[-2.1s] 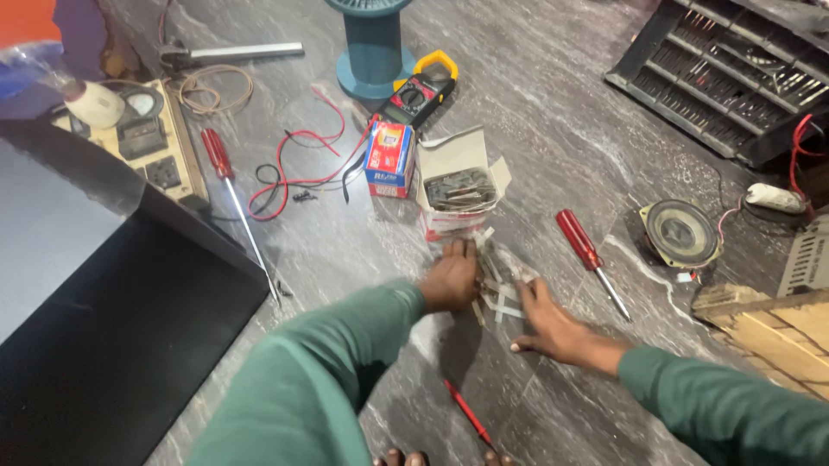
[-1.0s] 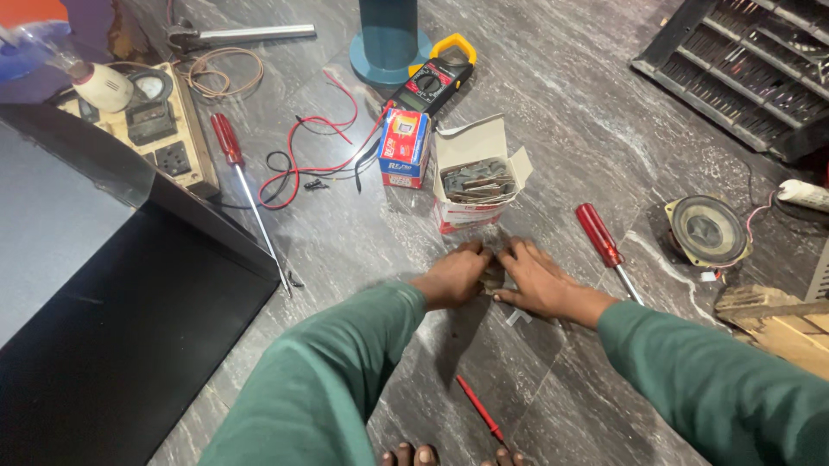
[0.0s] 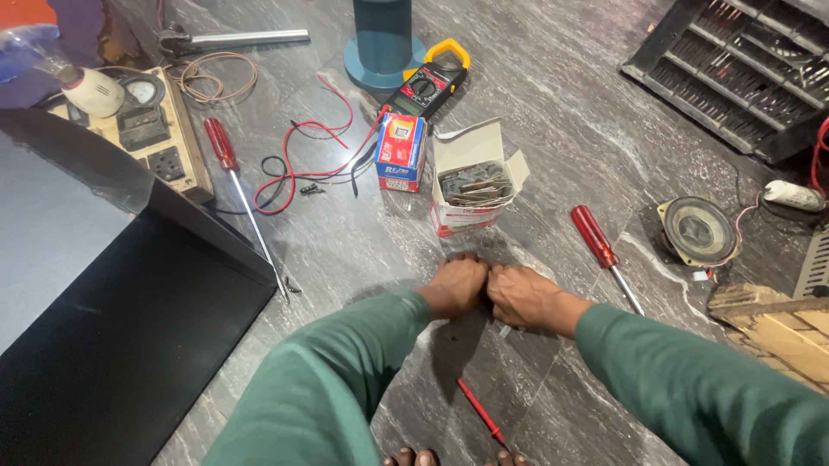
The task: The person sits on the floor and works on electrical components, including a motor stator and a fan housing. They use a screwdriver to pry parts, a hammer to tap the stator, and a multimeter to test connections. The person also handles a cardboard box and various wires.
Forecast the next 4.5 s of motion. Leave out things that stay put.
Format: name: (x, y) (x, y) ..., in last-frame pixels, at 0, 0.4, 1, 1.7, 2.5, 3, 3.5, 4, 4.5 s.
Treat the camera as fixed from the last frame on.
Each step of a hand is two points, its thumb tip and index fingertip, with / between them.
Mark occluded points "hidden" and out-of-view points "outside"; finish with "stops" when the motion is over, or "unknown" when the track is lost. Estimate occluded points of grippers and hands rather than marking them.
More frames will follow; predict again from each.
bunch of thin metal strips: (488, 282) (488, 278) (487, 253) (470, 183) (486, 184) (474, 177) hidden hidden hidden
small bunch of thin metal strips: (506, 330) (506, 330) (506, 330) (506, 330) (506, 330) (506, 330) (504, 295) (494, 306) (492, 318)
left hand: (476, 293)/(481, 276) (470, 291)/(480, 272) (477, 258)/(477, 244) (468, 165)/(466, 146) (468, 182)/(468, 174) (460, 181)/(459, 170) (471, 295)/(494, 269) (487, 320)/(475, 292) (470, 334)/(478, 306)
right hand: (499, 303)/(503, 283) (503, 297)/(506, 283) (496, 262)/(491, 250) (477, 184)/(477, 177) (512, 179)/(505, 171) (486, 173)/(482, 164) (514, 316)/(516, 262) (511, 330)/(498, 300) (510, 335)/(504, 319)

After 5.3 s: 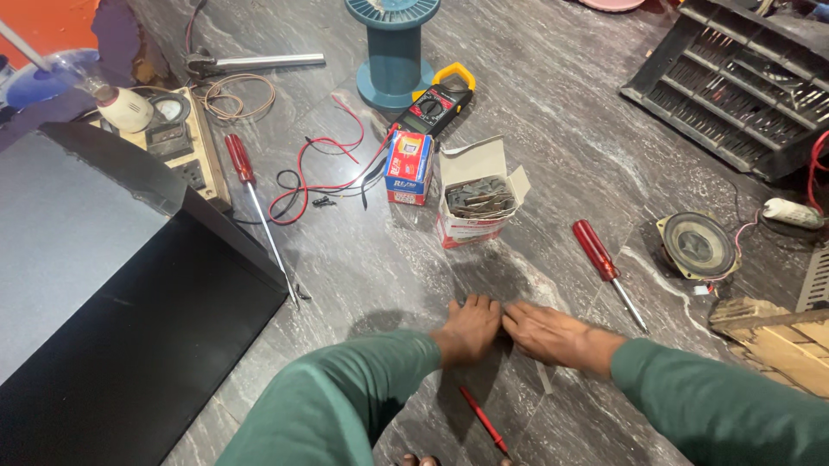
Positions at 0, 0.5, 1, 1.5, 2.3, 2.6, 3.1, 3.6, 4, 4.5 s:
small bunch of thin metal strips: (503, 321) (503, 321) (501, 320) (502, 188) (467, 198) (469, 198) hidden hidden hidden hidden
left hand: (484, 341)/(491, 312) (477, 339)/(486, 315) (467, 334)/(486, 314) (475, 237)/(468, 210) (445, 199)/(452, 187) (453, 206)/(458, 184) (479, 351)/(503, 331) (480, 329)/(507, 292) (444, 222)/(451, 194) (463, 204)/(461, 199)
right hand: (522, 340)/(515, 323) (525, 336)/(522, 319) (521, 330)/(504, 309) (497, 194)/(502, 186) (486, 193)/(479, 183) (487, 190)/(486, 172) (536, 350)/(560, 329) (528, 352)/(519, 339) (534, 340)/(514, 317) (536, 325)/(519, 319)

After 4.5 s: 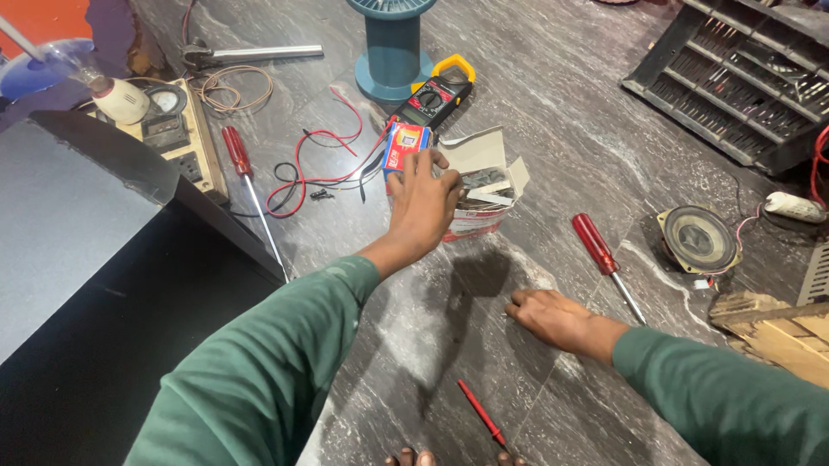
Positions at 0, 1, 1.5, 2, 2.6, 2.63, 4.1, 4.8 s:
white and red cardboard box: (481, 194) (476, 192) (465, 202) (465, 197) stops
screwdriver with thick red handle: (606, 263) (606, 263) (606, 263) (606, 263) (606, 263) (606, 263) (492, 207) (522, 220)
single thin metal strip: hidden (476, 226) (450, 191) hidden hidden hidden hidden hidden
left hand: (459, 194)/(457, 188) (444, 194)/(450, 186) (441, 192)/(444, 180) (443, 187)/(442, 175) (461, 213)/(433, 165) (462, 216)/(430, 164) (459, 225)/(438, 188) (464, 237)/(445, 180)
right hand: (533, 316)/(516, 310) (481, 231)/(485, 229) (460, 190)/(463, 177) (488, 204)/(490, 187) (559, 214)/(588, 199) (565, 231)/(595, 214) (514, 226)/(515, 246) (531, 236)/(538, 247)

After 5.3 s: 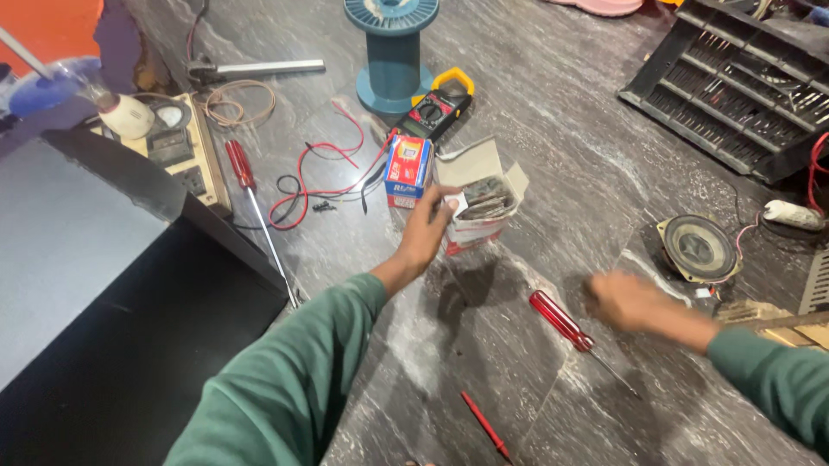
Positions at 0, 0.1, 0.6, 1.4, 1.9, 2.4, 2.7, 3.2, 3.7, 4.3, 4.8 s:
screwdriver with thick red handle: (579, 339) (579, 339) (579, 339) (569, 348) (594, 72) (520, 223) (645, 55) (531, 152) (504, 232) (511, 208) (535, 254)
left hand: (454, 206)/(456, 194) (452, 199)/(436, 184) (460, 203)/(455, 181) (468, 217)/(461, 185) (484, 239)/(454, 175) (470, 234)/(447, 202) (472, 230)/(448, 199) (467, 236)/(447, 203) (473, 232)/(451, 203) (464, 222)/(444, 195) (456, 222)/(432, 193)
right hand: (591, 309)/(600, 301) (564, 251)/(576, 231) (513, 196)/(512, 189) (559, 356)/(564, 311) (590, 111)/(600, 92) (521, 230)/(527, 236) (629, 139)/(615, 143) (529, 199)/(537, 206) (510, 235)/(513, 263) (528, 236)/(542, 262) (544, 279)/(554, 252)

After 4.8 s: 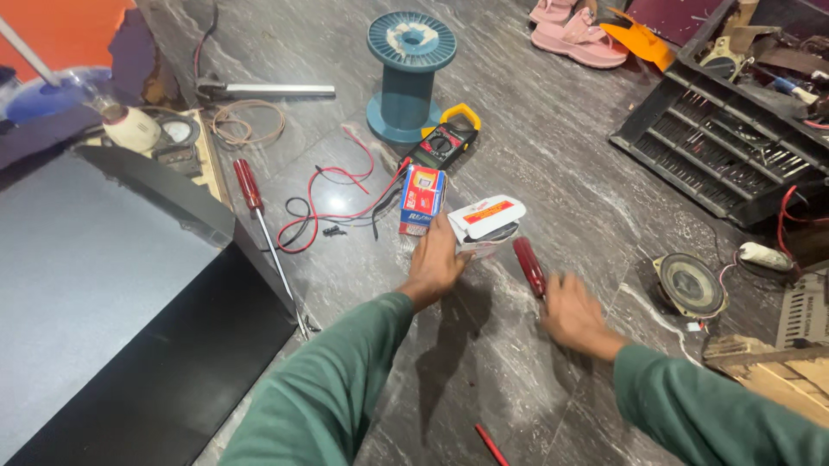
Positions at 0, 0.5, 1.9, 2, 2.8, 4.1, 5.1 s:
white and red cardboard box: (488, 225) (479, 222) (365, 181) (367, 179) (358, 167) (352, 183) (353, 181)
screwdriver with thick red handle: (539, 286) (533, 265) stops
claw hammer with steel handle: (262, 89) (262, 89) (277, 79) (272, 79) (336, 138) (408, 152) (468, 179)
left hand: (470, 254)/(448, 224) (462, 253)/(440, 214) (369, 188)/(333, 169) (373, 188)/(334, 169) (354, 180)/(329, 160) (365, 198)/(323, 180) (334, 221)/(322, 205)
right hand: (546, 311)/(555, 285) (508, 227)/(517, 215) (340, 110)/(332, 65) (330, 114)/(325, 65) (356, 146)/(357, 141) (387, 153)/(410, 164) (452, 150)/(459, 138)

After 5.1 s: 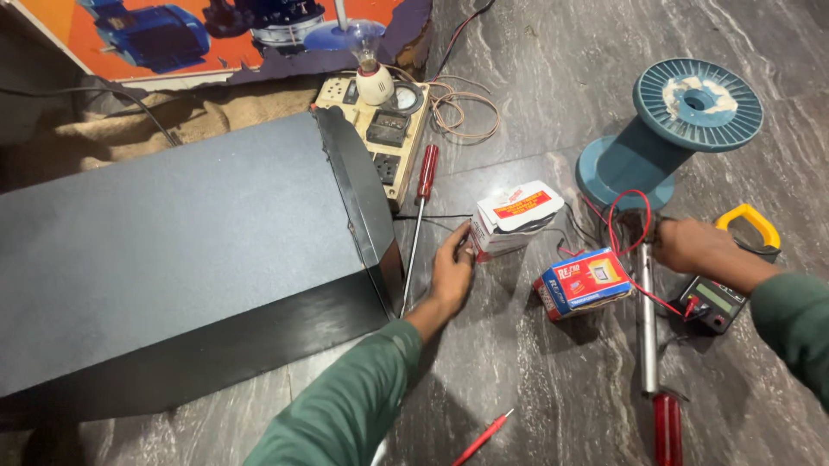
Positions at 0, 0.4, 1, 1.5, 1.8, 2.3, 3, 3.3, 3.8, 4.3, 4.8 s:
claw hammer with steel handle: (645, 291) (644, 306) (644, 306) (640, 306) (663, 304) (601, 272) (634, 264) (639, 271) (594, 281) (615, 257) (601, 265)
left hand: (469, 248)/(469, 227) (465, 232)/(468, 227) (458, 226)/(460, 225) (520, 247)/(478, 198) (512, 245)/(488, 204) (512, 243)/(488, 199) (520, 233)/(492, 193) (496, 201)/(490, 195) (490, 187)/(478, 209) (492, 184)/(495, 198) (486, 184)/(480, 207)
right hand: (648, 247)/(665, 237) (530, 219)/(528, 176) (584, 187)/(594, 186) (633, 272)/(669, 285) (633, 256)/(633, 258) (540, 228)/(563, 219) (599, 208)/(616, 236) (583, 233)/(603, 244) (542, 248)/(542, 236) (555, 220)/(583, 242) (543, 223)/(571, 232)

